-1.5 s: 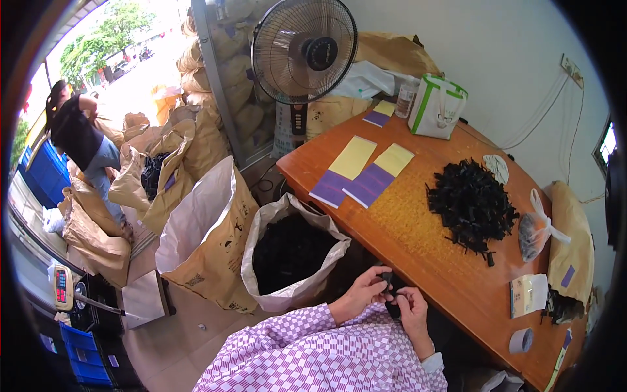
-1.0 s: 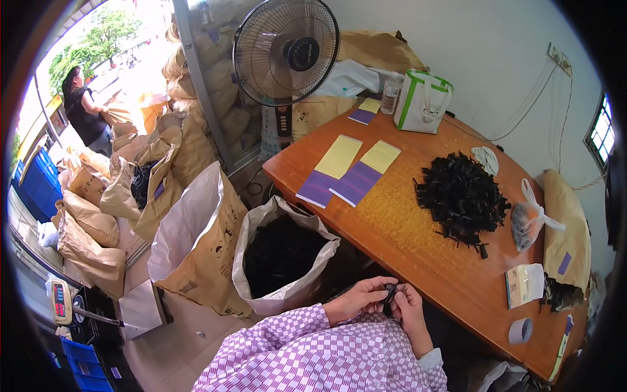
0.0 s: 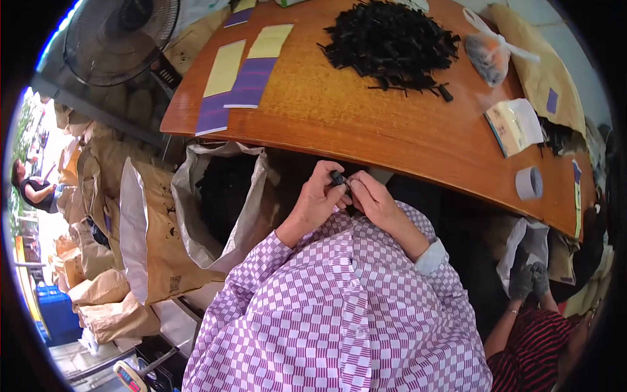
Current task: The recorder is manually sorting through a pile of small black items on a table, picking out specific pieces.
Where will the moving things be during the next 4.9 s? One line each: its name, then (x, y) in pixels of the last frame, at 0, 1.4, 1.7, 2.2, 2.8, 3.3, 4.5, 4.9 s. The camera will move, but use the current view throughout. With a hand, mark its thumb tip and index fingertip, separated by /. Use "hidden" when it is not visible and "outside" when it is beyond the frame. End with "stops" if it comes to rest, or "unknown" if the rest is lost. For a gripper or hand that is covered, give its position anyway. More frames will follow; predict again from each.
small black plastic piece: (338, 178) (337, 204) hidden hidden hidden hidden hidden hidden
small black plastic piece: hidden hidden (368, 140) (374, 181) (367, 180) (367, 180) (373, 183) (372, 175)
left hand: (343, 189)/(341, 170) (338, 181)/(343, 187) (370, 159)/(361, 140) (373, 190)/(375, 166) (368, 189)/(370, 173) (367, 187)/(369, 169) (373, 190)/(384, 170) (370, 186)/(377, 165)
right hand: (355, 182)/(350, 188) (378, 95)/(383, 92) (383, 138)/(379, 147) (378, 180)/(379, 185) (374, 184)/(371, 183) (373, 181)/(368, 181) (383, 180)/(374, 179) (377, 179)/(367, 179)

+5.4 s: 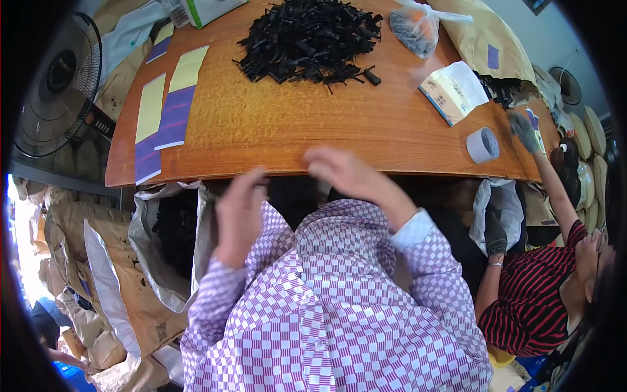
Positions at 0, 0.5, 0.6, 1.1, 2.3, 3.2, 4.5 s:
small black plastic piece: (261, 182) (188, 193) hidden hidden hidden hidden hidden
small black plastic piece: (372, 76) (386, 73) (373, 73) (291, 186) (304, 187) (294, 186) (300, 186)
left hand: (251, 192)/(252, 174) (197, 193)/(193, 173) (223, 182)/(224, 163) (276, 169)/(303, 169) (302, 189)/(306, 168) (290, 189)/(292, 170) (303, 192)/(299, 180)
right hand: (315, 160)/(312, 150) (381, 79)/(389, 75) (375, 80)/(380, 75) (319, 177)/(303, 165) (311, 183)/(301, 173) (313, 183)/(310, 181) (317, 173)/(315, 172)

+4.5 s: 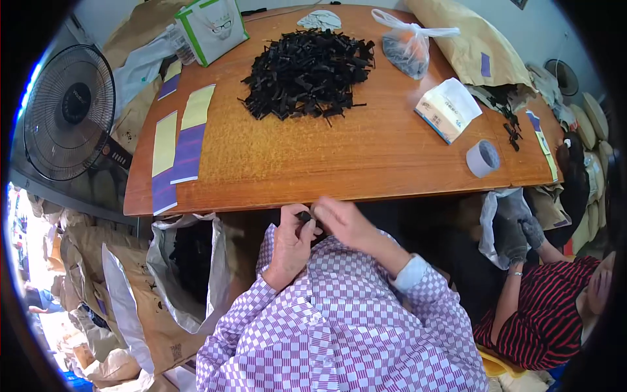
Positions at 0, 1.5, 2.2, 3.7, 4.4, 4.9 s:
small black plastic piece: (305, 217) (324, 216) (316, 218) (326, 214) (188, 218) hidden
small black plastic piece: hidden hidden hidden hidden (350, 103) (367, 123)
left hand: (309, 222)/(305, 211) (329, 226)/(325, 205) (321, 225)/(314, 211) (323, 222)/(326, 200) (189, 228)/(187, 210) (202, 221)/(195, 203)
right hand: (320, 204)/(319, 202) (339, 221)/(335, 218) (329, 218)/(326, 215) (333, 215)/(320, 209) (351, 120)/(357, 111) (372, 136)/(375, 135)

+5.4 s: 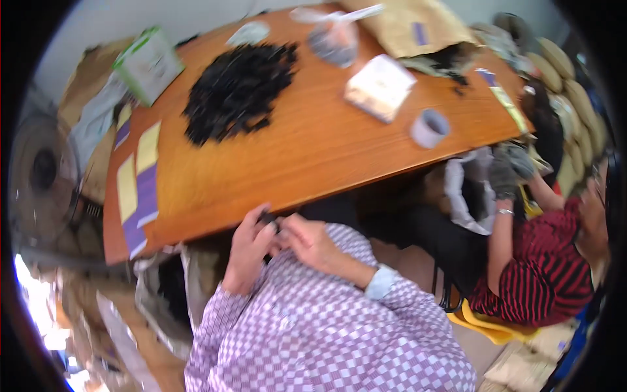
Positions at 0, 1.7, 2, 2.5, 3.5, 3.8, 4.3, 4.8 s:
small black plastic piece: (268, 220) (250, 231) (268, 239) (264, 230) (252, 235) (259, 255) (258, 256) hidden
small black plastic piece: (260, 124) (260, 124) (260, 124) (260, 124) (258, 127) (276, 133) (257, 225) (257, 233)
left hand: (271, 227)/(267, 208) (247, 232)/(248, 216) (263, 239)/(271, 219) (267, 241)/(263, 217) (252, 234)/(255, 223) (253, 229)/(262, 238) (255, 226)/(261, 210) (273, 238)/(260, 223)
right hand: (285, 232)/(282, 225) (274, 227)/(269, 229) (272, 226)/(268, 228) (271, 227)/(262, 227) (256, 149)/(266, 141) (280, 142)/(289, 139) (282, 238)/(283, 236) (269, 233)/(271, 231)

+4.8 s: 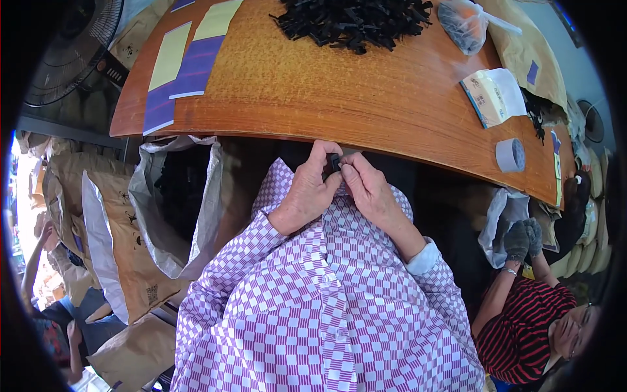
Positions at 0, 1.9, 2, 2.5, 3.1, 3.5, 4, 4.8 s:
small black plastic piece: (333, 163) (340, 157) (336, 153) (305, 146) hidden hidden hidden hidden
small black plastic piece: hidden hidden hidden hidden (372, 45) (330, 137) (334, 162) (320, 151)
left hand: (340, 174)/(337, 152) (333, 166)/(341, 140) (334, 166)/(339, 139) (305, 153)/(309, 130) (187, 171)/(178, 153) (320, 137)/(326, 115) (342, 173)/(339, 154) (326, 162)/(326, 138)
right hand: (346, 168)/(344, 166) (351, 158)/(334, 153) (345, 157)/(331, 149) (313, 146)/(302, 141) (367, 52)/(374, 52) (349, 151)/(345, 156) (353, 170)/(348, 166) (348, 162)/(342, 161)

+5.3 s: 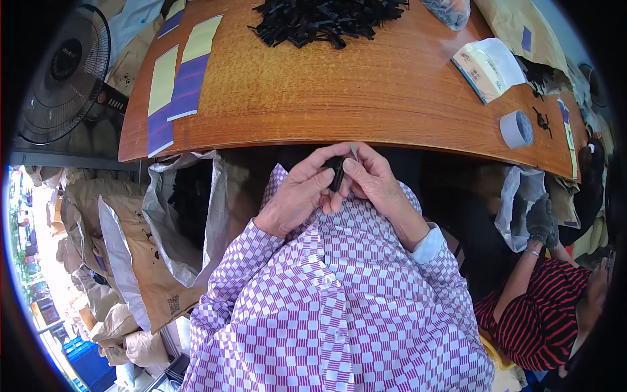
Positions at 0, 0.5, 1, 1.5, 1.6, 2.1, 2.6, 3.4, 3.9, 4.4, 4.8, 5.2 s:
small black plastic piece: (335, 172) (330, 159) (316, 152) (178, 175) (174, 181) hidden hidden hidden hidden hidden hidden hidden
small black plastic piece: (336, 40) (336, 40) (336, 40) (336, 40) (343, 41) (336, 90) (342, 168) (314, 162) (312, 149) (336, 171) (320, 154) (310, 150)
left hand: (330, 168)/(344, 148) (330, 173)/(335, 145) (315, 162)/(316, 136) (183, 176)/(175, 159) (178, 180)/(170, 164) (300, 111)/(327, 113) (324, 152)/(350, 145) (325, 167)/(321, 152) (313, 150)/(318, 128) (334, 169)/(349, 150) (322, 166)/(325, 140) (315, 163)/(315, 137)
right hand: (347, 159)/(337, 156) (345, 157)/(331, 150) (322, 153)/(311, 148) (338, 52)/(352, 44) (341, 47)/(356, 41) (354, 94)/(352, 90) (358, 161)/(340, 145) (328, 165)/(326, 164) (344, 154)/(336, 155) (344, 161)/(335, 158) (335, 155)/(325, 161) (321, 152)/(311, 152)

